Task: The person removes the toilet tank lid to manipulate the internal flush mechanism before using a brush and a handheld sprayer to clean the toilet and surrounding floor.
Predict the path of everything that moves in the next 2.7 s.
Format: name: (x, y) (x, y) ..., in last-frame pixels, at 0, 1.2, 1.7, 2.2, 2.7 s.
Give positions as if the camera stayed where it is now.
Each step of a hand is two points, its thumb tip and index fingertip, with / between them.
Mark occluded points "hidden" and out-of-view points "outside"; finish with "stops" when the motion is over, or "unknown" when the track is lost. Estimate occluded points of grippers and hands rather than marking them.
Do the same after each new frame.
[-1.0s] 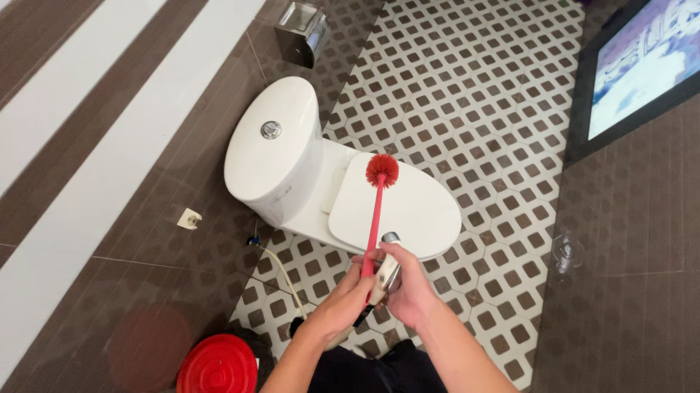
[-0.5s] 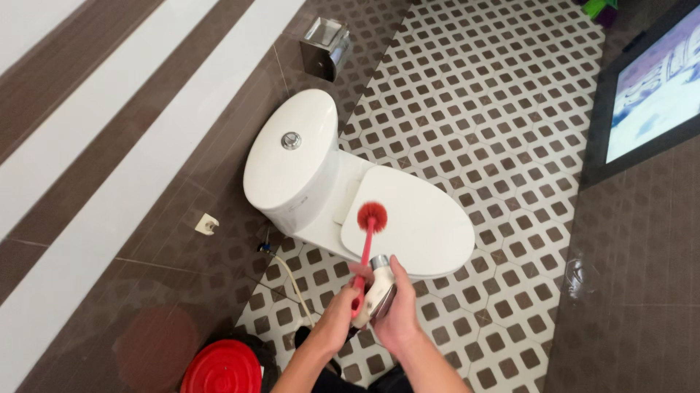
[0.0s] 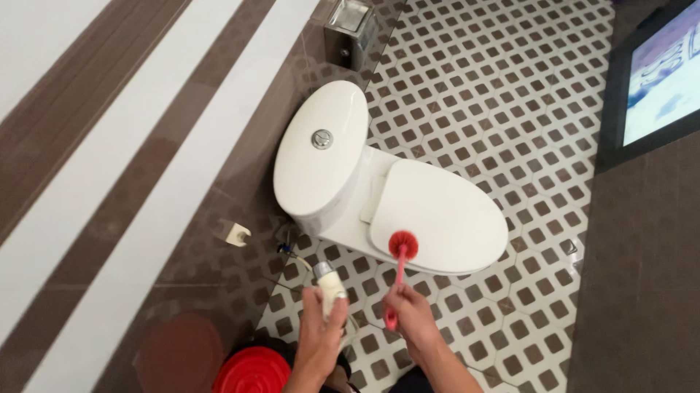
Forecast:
red toilet brush: (399, 273) (372, 281) (377, 248) (393, 204) (371, 260)
cream handheld bidet sprayer: (331, 293) (341, 273) (348, 254) stops
left hand: (341, 295)/(333, 297) (332, 262)/(343, 286) (341, 244)/(350, 267) stops
right hand: (386, 296)/(386, 295) (364, 305)/(358, 315) (368, 299)/(361, 306) (395, 242)/(388, 263) (372, 282)/(365, 309)

